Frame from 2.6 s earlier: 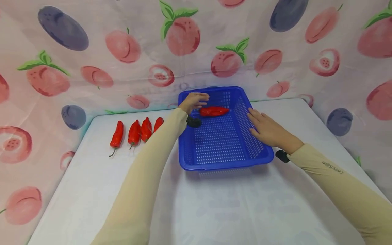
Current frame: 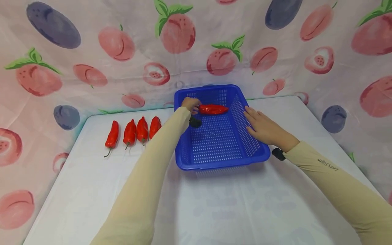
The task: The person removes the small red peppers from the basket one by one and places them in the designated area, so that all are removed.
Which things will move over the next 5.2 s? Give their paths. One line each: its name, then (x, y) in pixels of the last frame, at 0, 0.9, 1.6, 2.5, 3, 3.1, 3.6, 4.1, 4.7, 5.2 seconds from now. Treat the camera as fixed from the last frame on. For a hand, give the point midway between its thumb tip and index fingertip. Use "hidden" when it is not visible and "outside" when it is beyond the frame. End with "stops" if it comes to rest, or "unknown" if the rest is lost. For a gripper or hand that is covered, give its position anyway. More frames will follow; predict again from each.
red pepper: (212, 109) (212, 109) (215, 109) (218, 110) (218, 111) (218, 111) (219, 109) (219, 102) (216, 100) (203, 100)
left hand: (200, 103) (201, 100) (209, 104) (213, 110) (215, 114) (215, 115) (215, 112) (216, 107) (213, 106) (201, 107)

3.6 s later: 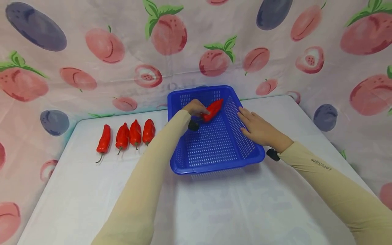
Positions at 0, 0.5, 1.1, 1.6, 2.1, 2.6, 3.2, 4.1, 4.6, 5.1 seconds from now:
red pepper: (213, 110) (213, 104) (210, 101) (197, 102) (176, 99) (150, 103) (109, 109) (74, 126) (81, 138) (86, 144)
left hand: (209, 113) (210, 108) (206, 107) (195, 109) (173, 107) (150, 112) (110, 117) (78, 134) (83, 145) (88, 149)

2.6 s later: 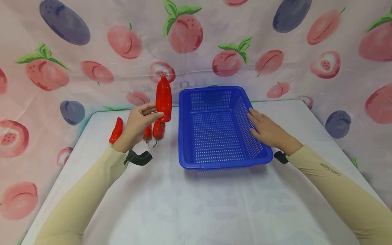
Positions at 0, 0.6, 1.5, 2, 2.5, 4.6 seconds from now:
red pepper: (164, 99) (125, 103) (92, 118) (97, 130) (101, 135) (105, 135)
left hand: (163, 108) (126, 111) (95, 125) (98, 136) (103, 140) (98, 134)

